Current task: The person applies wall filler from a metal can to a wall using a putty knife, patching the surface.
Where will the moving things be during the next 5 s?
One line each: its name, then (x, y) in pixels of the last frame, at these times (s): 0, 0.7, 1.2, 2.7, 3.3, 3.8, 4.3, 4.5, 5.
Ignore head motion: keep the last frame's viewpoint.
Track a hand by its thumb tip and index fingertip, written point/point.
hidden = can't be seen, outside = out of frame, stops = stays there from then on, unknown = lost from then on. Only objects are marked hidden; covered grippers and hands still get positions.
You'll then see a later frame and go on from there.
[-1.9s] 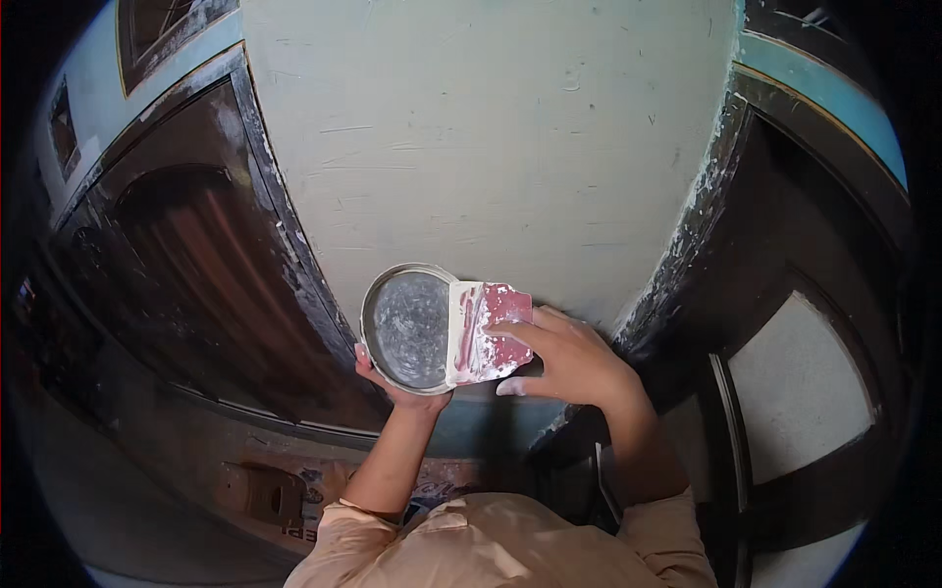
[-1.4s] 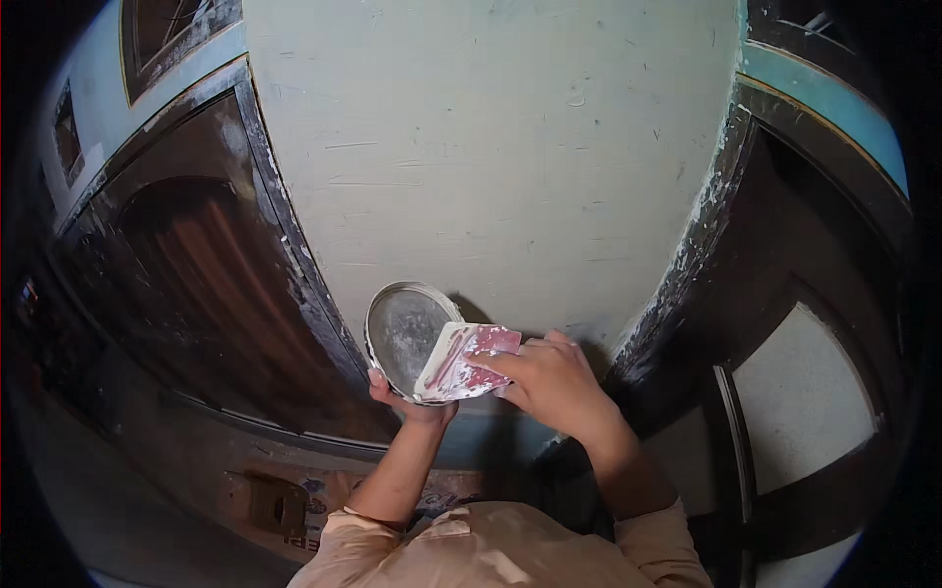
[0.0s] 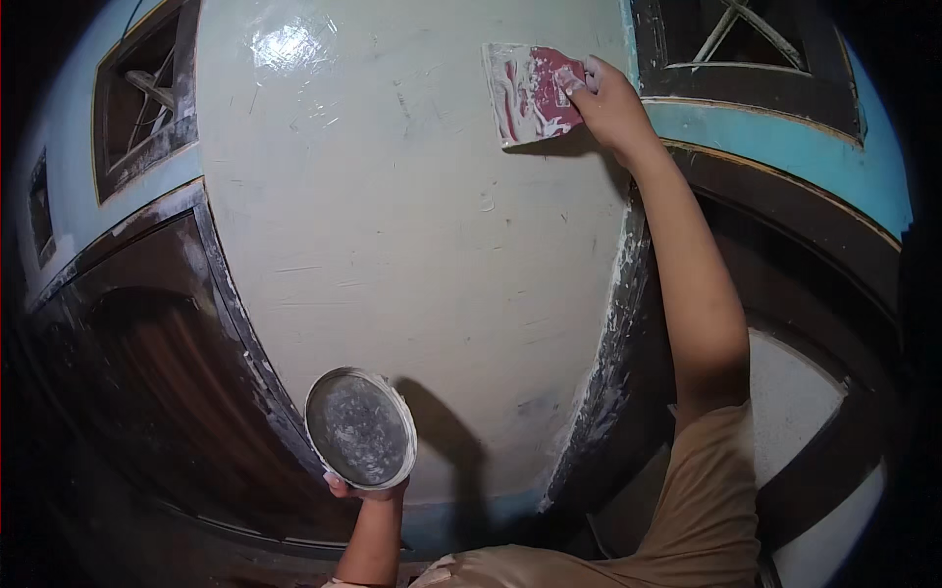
round metal can lid: (361, 429) (367, 423) (372, 433) (374, 441) (403, 441) (427, 457) (444, 472) (450, 486) (393, 457)
red putty knife: (533, 94) (542, 80) (551, 26) (519, 342) (502, 413) (500, 431) (493, 422) (485, 392) (483, 380)
left hand: (327, 484)/(338, 393) (325, 472)/(346, 388) (332, 473)/(358, 400) (319, 470)/(354, 409) (337, 465)/(378, 416) (378, 479)/(406, 416) (408, 513)/(430, 435) (404, 539)/(427, 453) (347, 499)/(391, 421)
right hand: (558, 77)/(561, 75) (569, 66)/(565, 63) (580, 53)/(572, 29) (522, 382)/(521, 386) (525, 394)/(514, 375) (514, 409)/(505, 397) (504, 404)/(501, 392) (506, 376)/(505, 366) (511, 389)/(540, 341)

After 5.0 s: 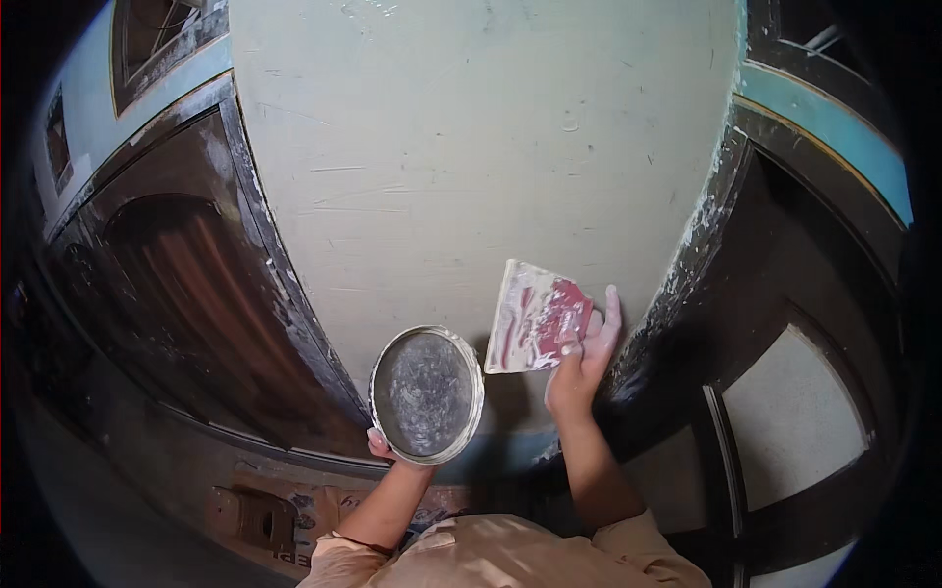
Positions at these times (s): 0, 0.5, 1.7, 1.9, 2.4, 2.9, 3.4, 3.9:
round metal can lid: (427, 394) (421, 376) (377, 365) (366, 361) (377, 346) (351, 348) (376, 340) (375, 343)
red putty knife: (536, 319) (498, 323) (414, 347) (400, 353) (440, 200) outside outside outside
left hand: (371, 439)/(428, 351) (390, 430)/(419, 341) (327, 375)/(375, 335) (314, 367)/(365, 330) (308, 355)/(363, 310) (282, 362)/(342, 304) (298, 350)/(378, 291) (304, 351)/(380, 294)
right hand: (564, 335)/(604, 289) (514, 343)/(546, 313) (458, 347)/(432, 340) (468, 341)/(434, 324) (488, 203)/(487, 184) outside outside (724, 7)/(719, 2)

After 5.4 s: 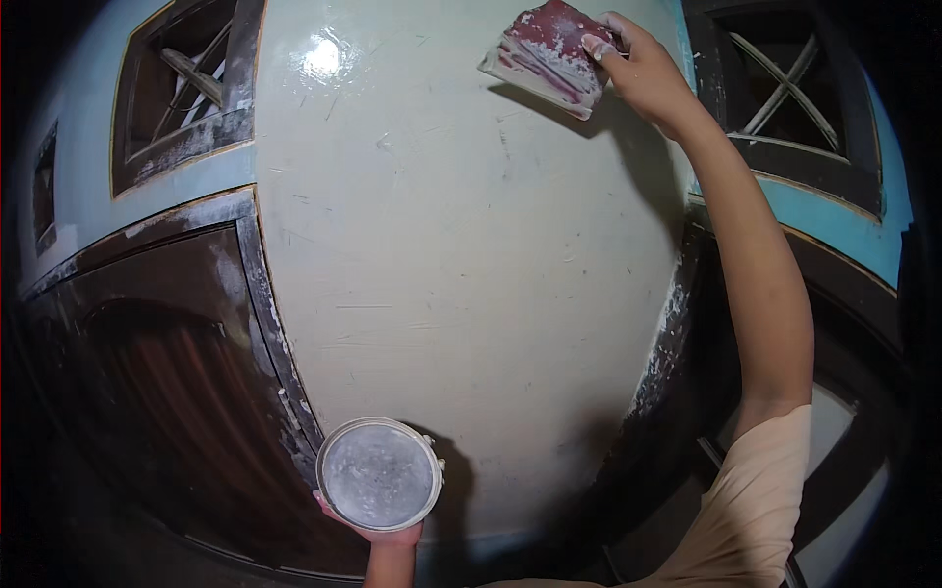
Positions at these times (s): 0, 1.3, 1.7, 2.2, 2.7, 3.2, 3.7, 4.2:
round metal can lid: (378, 473) (364, 477) (359, 483) (380, 486) (397, 494) (409, 496) stops
red putty knife: (546, 59) (551, 1) (568, 15) (644, 72) (538, 134) (608, 85) (580, 94) (569, 159)
left hand: (317, 494)/(366, 432) (303, 495)/(350, 435) (296, 497)/(350, 442) (318, 494)/(378, 445) (333, 501)/(396, 452) (345, 505)/(407, 453) stops
right hand: (585, 42)/(587, 40) (575, 6)/(572, 13) (599, 14)/(593, 18) (673, 77)/(676, 70) (571, 128)/(576, 116) (632, 101)/(630, 101) (628, 131)/(606, 97) (611, 191)/(578, 163)

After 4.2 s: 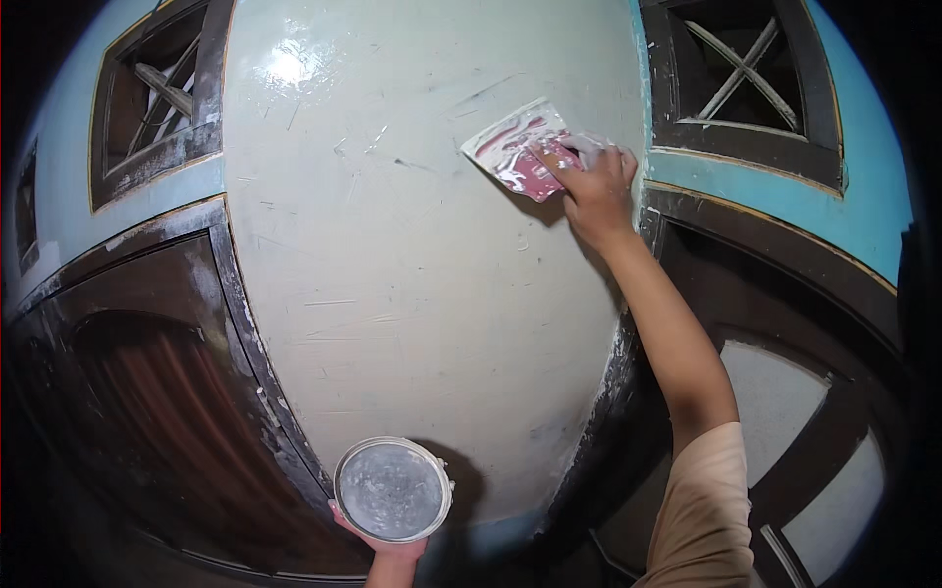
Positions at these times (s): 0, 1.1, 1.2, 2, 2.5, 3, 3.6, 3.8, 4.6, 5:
round metal can lid: (391, 490) (404, 474) (400, 476) (375, 483) (368, 484) (372, 485) (392, 486) (401, 488) (440, 492) (436, 505)
red putty knife: (523, 150) (451, 139) (460, 159) (485, 217) (558, 104) (574, 100) (441, 375) (425, 449) (538, 370) (543, 376)
left hand: (329, 504)/(387, 448) (337, 484)/(399, 434) (334, 486)/(393, 437) (316, 492)/(367, 446) (309, 495)/(364, 446) (310, 496)/(363, 448) (331, 490)/(390, 450) (336, 493)/(389, 451) (378, 501)/(420, 465) (377, 521)/(410, 483)
right hand: (566, 178)/(531, 153) (510, 159)/(468, 142) (512, 178)/(475, 159) (535, 216)/(522, 196) (583, 116)/(584, 105) (592, 101)/(598, 96) (477, 372)/(479, 364) (447, 447)/(442, 437) (549, 394)/(557, 371) (575, 376)/(562, 375)

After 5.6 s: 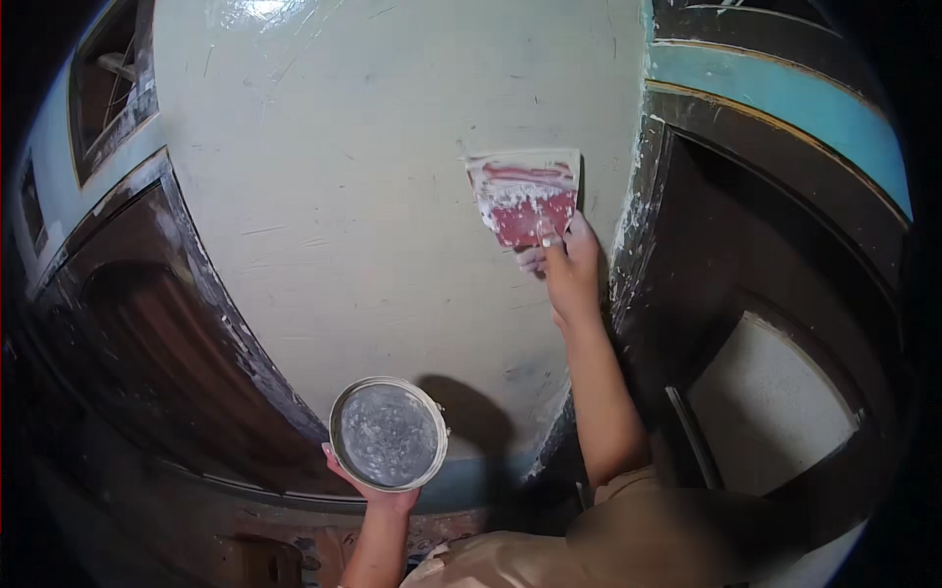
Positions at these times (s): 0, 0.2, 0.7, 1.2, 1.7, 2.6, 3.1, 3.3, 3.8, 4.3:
round metal can lid: (389, 434) (384, 429) (384, 425) (388, 430) (399, 432) (424, 431) (413, 420) (404, 417) (382, 425) (394, 429)
red putty knife: (525, 194) (531, 190) (535, 210) (546, 269) (556, 236) (526, 221) (553, 325) (520, 346) (471, 386) (468, 392)
left hand: (320, 446)/(364, 403) (315, 441)/(360, 395) (315, 435)/(363, 390) (320, 434)/(373, 392) (328, 435)/(382, 398) (353, 440)/(407, 397) (337, 420)/(394, 380) (329, 418)/(388, 377) (306, 433)/(367, 385) (321, 432)/(376, 393)
right hand: (542, 227)/(541, 211) (550, 218)/(545, 201) (556, 237)/(551, 224) (565, 290)/(561, 274) (580, 261)/(574, 242) (555, 246)/(546, 241) (585, 331)/(587, 322) (553, 354)/(559, 347) (503, 392)/(503, 378) (494, 407)/(506, 375)

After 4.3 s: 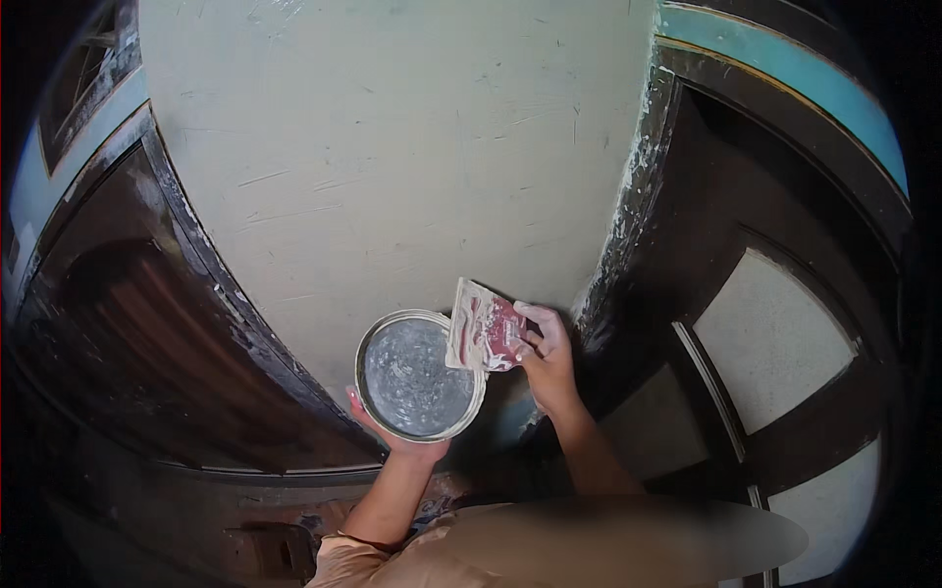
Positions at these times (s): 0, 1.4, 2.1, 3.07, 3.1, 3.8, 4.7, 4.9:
round metal can lid: (419, 375) (427, 423) (440, 422) (475, 418) (476, 418) (445, 411) (397, 411) (390, 411)
red putty knife: (486, 329) (555, 201) (530, 166) (545, 262) (540, 258) (496, 236) (437, 301) (433, 237)
left hand: (345, 391)/(394, 342) (369, 420)/(425, 384) (384, 423)/(439, 384) (417, 424)/(469, 381) (419, 425)/(472, 381) (384, 424)/(434, 375) (345, 408)/(403, 375) (336, 411)/(391, 376)
right hand: (513, 341)/(522, 308) (568, 226)/(555, 215) (563, 190)/(553, 175) (577, 252)/(567, 243) (575, 257)/(565, 248) (521, 259)/(514, 247) (459, 312)/(449, 308) (467, 252)/(458, 252)

